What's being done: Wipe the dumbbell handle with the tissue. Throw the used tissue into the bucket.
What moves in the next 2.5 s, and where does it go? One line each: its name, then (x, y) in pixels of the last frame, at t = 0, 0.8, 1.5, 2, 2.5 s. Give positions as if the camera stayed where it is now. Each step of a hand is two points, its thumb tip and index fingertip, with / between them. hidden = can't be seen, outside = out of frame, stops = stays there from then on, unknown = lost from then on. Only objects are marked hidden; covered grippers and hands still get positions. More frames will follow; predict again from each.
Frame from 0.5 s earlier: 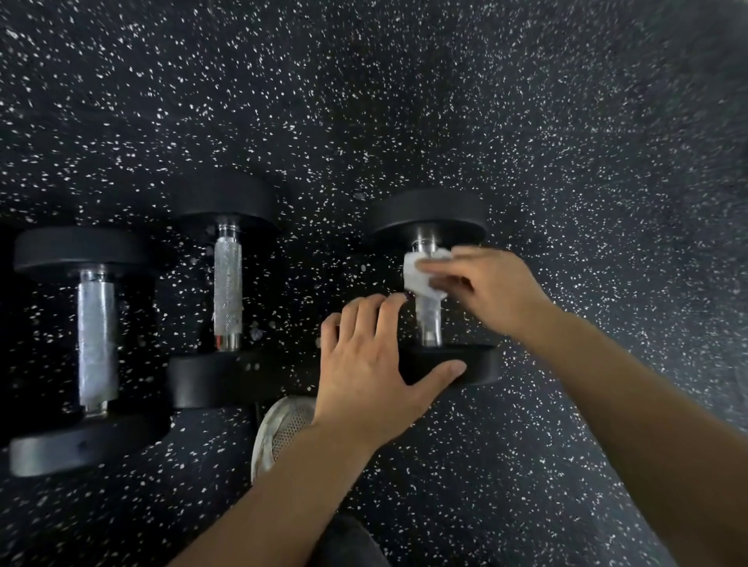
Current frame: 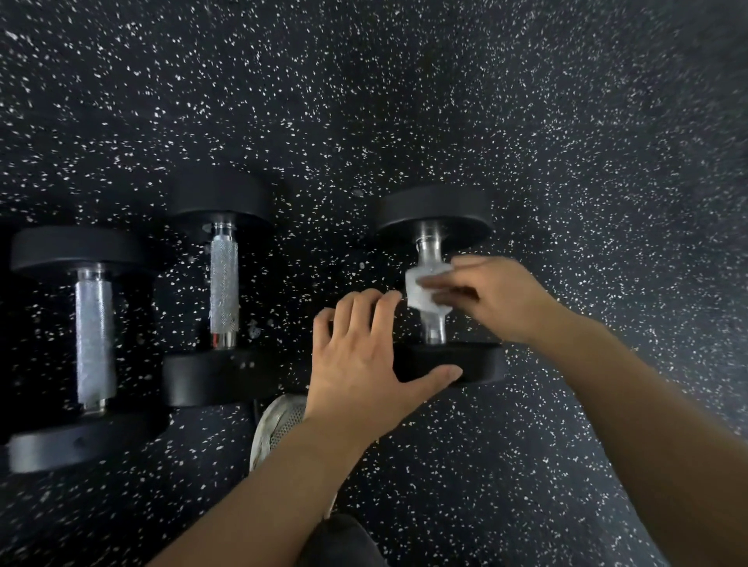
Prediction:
white tissue: (425, 288) (370, 289) (339, 288) (319, 300) hidden
black dumbbell with chrome handle: (431, 289) (373, 289) (343, 291) stops
left hand: (456, 361)/(393, 296) (388, 358)/(335, 295) (314, 362)/(261, 290) (225, 411)/(174, 297) unknown
right hand: (434, 298)/(417, 281) (382, 304)/(365, 283) (348, 300)/(332, 278) (321, 309)/(309, 287) unknown

